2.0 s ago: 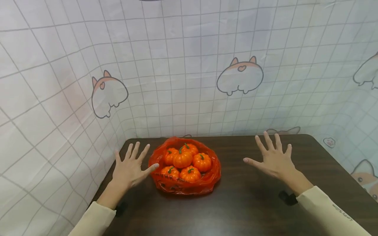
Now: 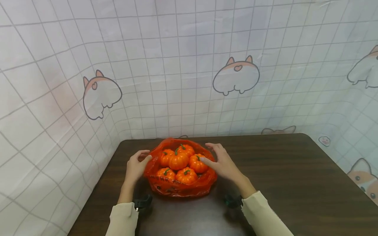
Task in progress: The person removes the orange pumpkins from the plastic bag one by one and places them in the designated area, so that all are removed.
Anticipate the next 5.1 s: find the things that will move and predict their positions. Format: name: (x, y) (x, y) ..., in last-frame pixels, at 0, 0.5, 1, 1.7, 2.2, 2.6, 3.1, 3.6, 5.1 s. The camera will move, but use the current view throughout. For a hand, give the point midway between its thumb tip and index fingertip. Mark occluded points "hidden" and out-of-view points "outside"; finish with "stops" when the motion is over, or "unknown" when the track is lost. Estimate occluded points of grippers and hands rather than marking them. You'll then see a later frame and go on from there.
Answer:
small orange pumpkin: (178, 161) (178, 161) (178, 161) (178, 161) (178, 161) (178, 161) (183, 155) (193, 151) (219, 145)
right hand: (202, 150) (196, 149) (189, 148) (182, 154) (179, 156) (178, 156) (183, 152) (193, 148) (219, 143)

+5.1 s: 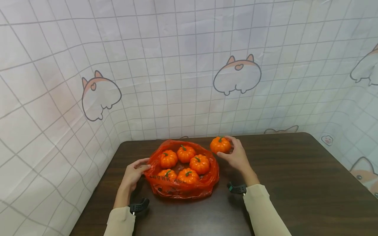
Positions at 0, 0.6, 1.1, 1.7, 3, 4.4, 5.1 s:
small orange pumpkin: (220, 146) (228, 151) (229, 152) (228, 150) (226, 148) stops
right hand: (220, 144) (227, 149) (229, 150) (228, 148) (226, 146) (233, 150) (210, 147)

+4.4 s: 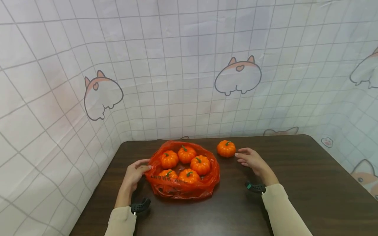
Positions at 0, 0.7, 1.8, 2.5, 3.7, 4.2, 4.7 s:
small orange pumpkin: (200, 165) (200, 165) (200, 165) (201, 164) (202, 162) (203, 159) (209, 152)
right hand: (234, 151) (211, 147) (202, 156) (202, 159) (201, 158) (202, 156) (208, 149)

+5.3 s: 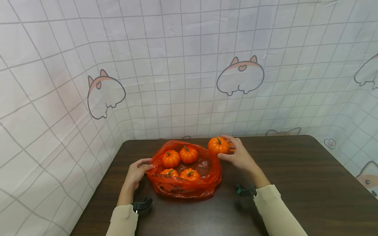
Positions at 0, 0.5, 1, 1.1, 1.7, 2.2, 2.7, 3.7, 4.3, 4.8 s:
small orange pumpkin: (219, 147) (229, 141) (241, 139) (242, 138) (247, 142) (249, 145) (249, 150) (248, 149) stops
right hand: (218, 144) (228, 139) (239, 136) (241, 136) (245, 139) (247, 142) stops

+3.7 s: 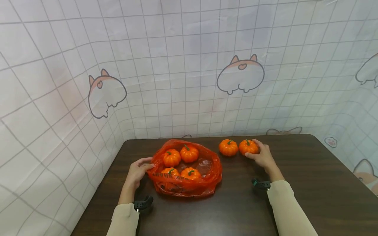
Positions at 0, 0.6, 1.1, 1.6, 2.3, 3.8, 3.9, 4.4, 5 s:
right hand: (247, 146) (246, 144) (245, 144) (245, 144) (248, 144) (236, 136) (230, 137) (207, 151) (195, 165)

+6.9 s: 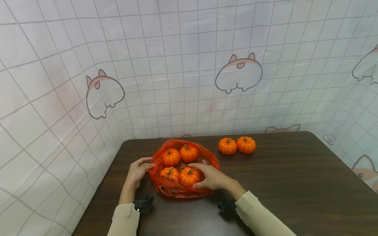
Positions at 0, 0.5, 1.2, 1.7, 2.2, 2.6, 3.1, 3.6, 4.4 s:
small orange pumpkin: (190, 176) (190, 176) (192, 170) (196, 163) (201, 158) (205, 154) (209, 152) (214, 151) (227, 151)
right hand: (190, 173) (190, 172) (192, 167) (197, 161) (201, 155) (205, 151) (209, 149) (214, 148) (226, 149)

